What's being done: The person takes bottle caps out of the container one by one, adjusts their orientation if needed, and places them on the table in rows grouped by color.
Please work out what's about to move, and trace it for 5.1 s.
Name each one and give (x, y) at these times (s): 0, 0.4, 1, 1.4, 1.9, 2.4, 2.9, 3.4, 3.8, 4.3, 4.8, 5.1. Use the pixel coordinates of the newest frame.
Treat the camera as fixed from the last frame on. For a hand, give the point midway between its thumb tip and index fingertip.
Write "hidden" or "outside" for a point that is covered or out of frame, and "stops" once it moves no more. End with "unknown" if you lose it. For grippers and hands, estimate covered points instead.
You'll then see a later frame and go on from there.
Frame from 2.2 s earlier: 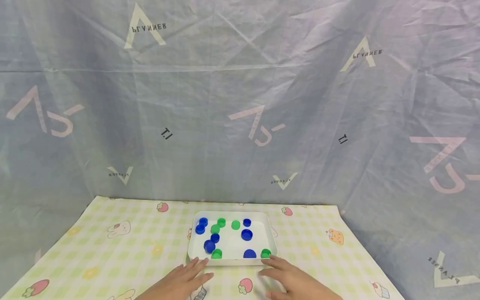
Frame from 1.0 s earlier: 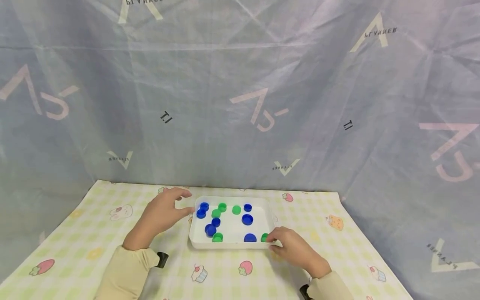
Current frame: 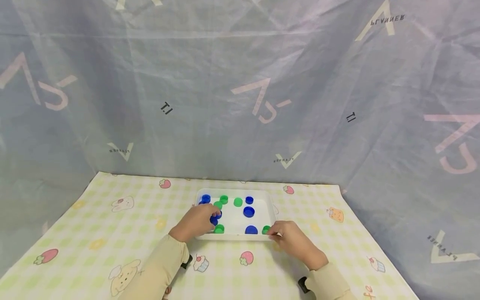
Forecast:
blue bottle cap: (214, 221) (214, 221) (213, 220) (195, 215) (186, 245) (185, 258) stops
left hand: (217, 222) (215, 223) (215, 220) (198, 218) (186, 247) (183, 260) (183, 260) (190, 261) (205, 242) (216, 221) stops

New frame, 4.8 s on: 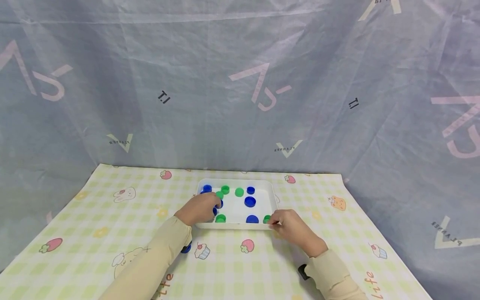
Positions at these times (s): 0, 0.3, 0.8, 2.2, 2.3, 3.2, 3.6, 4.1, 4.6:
blue bottle cap: (215, 211) (215, 213) (215, 214) (205, 230) (204, 234) (201, 246) (202, 246) (199, 247) (198, 246)
left hand: (217, 212) (217, 214) (215, 216) (208, 233) (206, 240) (201, 251) (202, 250) (204, 244) (208, 234)

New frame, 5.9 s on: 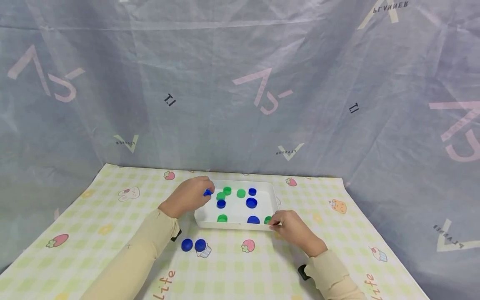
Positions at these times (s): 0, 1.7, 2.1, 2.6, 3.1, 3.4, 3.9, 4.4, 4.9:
blue bottle cap: (208, 193) (212, 205) (212, 204) (212, 200) (213, 215) (216, 228) (215, 239) (216, 245) (215, 244)
left hand: (211, 197) (212, 206) (213, 205) (217, 203) (217, 219) (217, 231) (215, 245) (213, 250) (217, 251)

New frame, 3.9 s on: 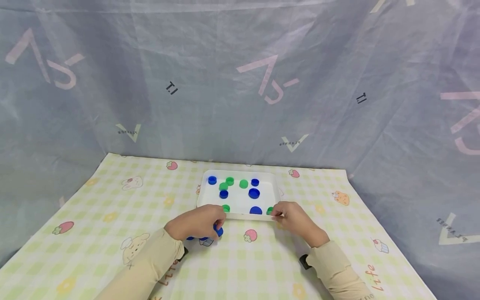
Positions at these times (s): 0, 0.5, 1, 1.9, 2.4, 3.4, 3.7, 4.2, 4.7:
left hand: (218, 236) (216, 240) (220, 241) (219, 241) (223, 216) (229, 210) stops

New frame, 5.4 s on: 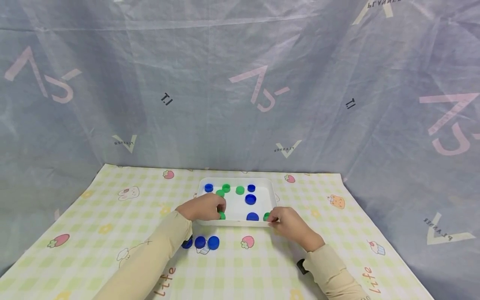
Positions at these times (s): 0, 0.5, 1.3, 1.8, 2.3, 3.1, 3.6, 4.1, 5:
green bottle cap: (222, 216) (221, 213) (215, 206) (196, 225) (190, 252) (186, 255) (186, 255) (186, 255) (181, 257)
left hand: (222, 216) (222, 216) (220, 210) (200, 231) (190, 260) (186, 261) unknown

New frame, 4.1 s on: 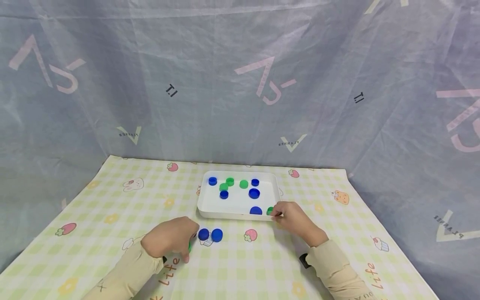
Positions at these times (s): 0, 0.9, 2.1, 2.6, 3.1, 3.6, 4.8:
left hand: (190, 251) (226, 184) (227, 188) (226, 188) (226, 189) (229, 187) (226, 192)

